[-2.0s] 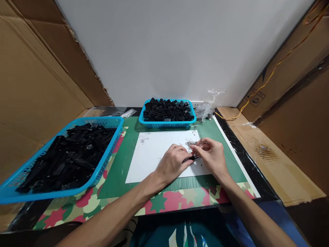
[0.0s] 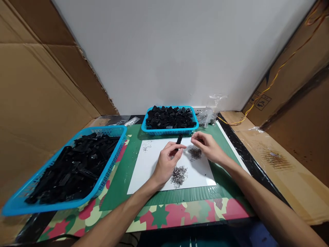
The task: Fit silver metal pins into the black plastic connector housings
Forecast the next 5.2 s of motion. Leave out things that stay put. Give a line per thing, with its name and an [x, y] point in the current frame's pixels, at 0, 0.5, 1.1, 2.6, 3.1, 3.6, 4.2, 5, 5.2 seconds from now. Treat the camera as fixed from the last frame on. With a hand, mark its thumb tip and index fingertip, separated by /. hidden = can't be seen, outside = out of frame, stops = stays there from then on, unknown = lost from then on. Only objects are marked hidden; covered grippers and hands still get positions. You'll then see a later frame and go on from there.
black plastic connector housing: [178, 143] [178, 143] [183, 145] [197, 167] [196, 168] [196, 167] [190, 160] [190, 115] [190, 118]
left hand: [184, 149]/[187, 148] [183, 149]/[183, 152] [186, 153]/[187, 156] [200, 174]/[199, 171] [199, 175]/[200, 170] [198, 174]/[199, 169] [189, 162]/[193, 158] [198, 116]/[195, 117] [198, 118]/[195, 119]
right hand: [191, 140]/[192, 143] [183, 148]/[184, 150] [187, 150]/[187, 153] [203, 164]/[204, 170] [206, 154]/[204, 155] [201, 154]/[203, 157] [209, 150]/[207, 153] [206, 159]/[203, 161] [205, 161]/[201, 162]

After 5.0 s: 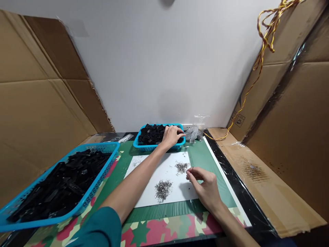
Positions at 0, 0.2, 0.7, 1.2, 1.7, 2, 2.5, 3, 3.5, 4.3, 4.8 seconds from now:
black plastic connector housing: hidden hidden hidden [103, 163] [94, 155] [99, 148] [155, 161] [157, 175] [158, 177] [160, 177] [158, 171]
left hand: [186, 134]/[184, 135] [186, 135]/[184, 136] [136, 137]/[139, 139] [111, 166]/[106, 166] [98, 152]/[95, 153] [99, 142]/[97, 142] [158, 152]/[160, 152] [166, 162]/[168, 164] [168, 164]/[168, 168] [168, 164]/[168, 171] [168, 164]/[169, 168]
right hand: [188, 173]/[186, 175] [188, 175]/[185, 176] [192, 175]/[186, 173] [190, 181]/[185, 179] [178, 180]/[176, 181] [171, 173]/[170, 174] [172, 174]/[171, 176] [168, 162]/[173, 164] [167, 165]/[170, 166] stops

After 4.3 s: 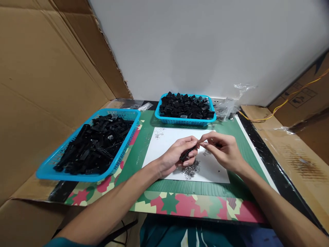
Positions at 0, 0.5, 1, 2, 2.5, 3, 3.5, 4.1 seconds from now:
black plastic connector housing: [187, 152] [184, 145] [191, 137] [193, 142] [195, 144] [209, 151] [204, 161] [204, 159]
left hand: [198, 139]/[196, 147] [198, 140]/[197, 143] [194, 150]/[195, 120] [191, 150]/[203, 129] [199, 161]/[202, 128] [208, 165]/[206, 137] [210, 165]/[209, 160] [209, 163]/[209, 160]
right hand: [202, 144]/[200, 144] [198, 141]/[198, 142] [202, 147]/[198, 147] [202, 150]/[196, 153] [203, 152]/[196, 153] [214, 153]/[206, 159] [216, 165]/[210, 165] [217, 164]/[213, 166]

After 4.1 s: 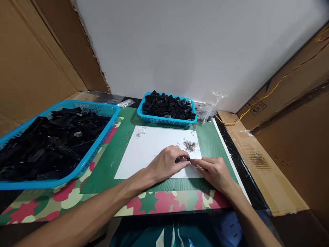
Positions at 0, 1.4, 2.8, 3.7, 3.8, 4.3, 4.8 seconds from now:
black plastic connector housing: [185, 159] [196, 161] [195, 162] [190, 145] [183, 139] [176, 130] [161, 125]
thin metal needle tool: hidden [206, 158] [202, 150] [223, 134] [220, 140] [223, 140] hidden
left hand: [189, 163]/[189, 159] [192, 164]/[191, 161] [193, 166]/[193, 165] [182, 150]/[182, 146] [176, 144]/[175, 141] [173, 134]/[172, 130] [166, 130]/[165, 131]
right hand: [197, 163]/[193, 165] [206, 158]/[199, 155] [196, 156]/[196, 158] [217, 140]/[216, 140] [216, 143]/[216, 141] [222, 143]/[218, 142] [182, 143]/[182, 145]

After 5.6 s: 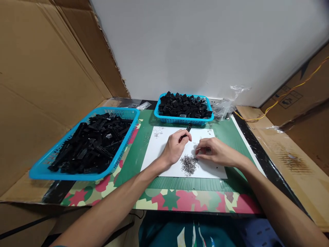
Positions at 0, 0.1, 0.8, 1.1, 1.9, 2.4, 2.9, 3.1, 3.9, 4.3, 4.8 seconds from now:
black plastic connector housing: [187, 131] [187, 131] [193, 133] [195, 134] [192, 132] [184, 128] [186, 131] [187, 132] [204, 143] [207, 154] [208, 154]
left hand: [188, 137]/[191, 142] [188, 137]/[192, 142] [194, 141]/[195, 146] [198, 141]/[196, 147] [195, 137]/[195, 144] [187, 133]/[186, 128] [188, 137]/[191, 140] [192, 139]/[193, 142] [203, 151]/[208, 140] [210, 160]/[212, 160] [209, 157]/[209, 158]
right hand: [196, 155]/[197, 157] [196, 155]/[196, 157] [198, 143]/[199, 147] [197, 143]/[198, 146] [200, 142]/[199, 146] [198, 147]/[198, 149] [196, 142]/[195, 144] [196, 140]/[195, 142] [215, 136]/[217, 140] [215, 155]/[217, 160] [214, 151]/[216, 158]

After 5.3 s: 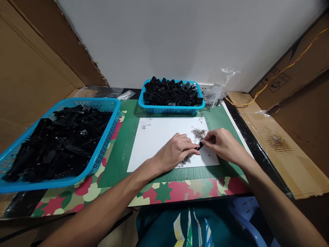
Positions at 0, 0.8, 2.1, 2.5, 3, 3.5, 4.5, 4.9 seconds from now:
black plastic connector housing: [198, 146] [198, 147] [199, 147] [200, 143] [176, 89] [193, 92] hidden hidden
thin metal needle tool: hidden hidden [211, 133] [217, 134] [213, 141] hidden hidden hidden
left hand: [201, 151]/[201, 151] [200, 154]/[199, 153] [199, 157]/[200, 154] [199, 152]/[201, 145] [184, 87]/[183, 90] [203, 88]/[196, 93] [152, 84]/[154, 91] [67, 121]/[68, 129]
right hand: [203, 141]/[205, 146] [203, 141]/[206, 149] [201, 137]/[204, 142] [211, 134]/[210, 138] [210, 143]/[206, 145] [213, 138]/[207, 130] [189, 148]/[186, 152] [192, 148]/[191, 155]

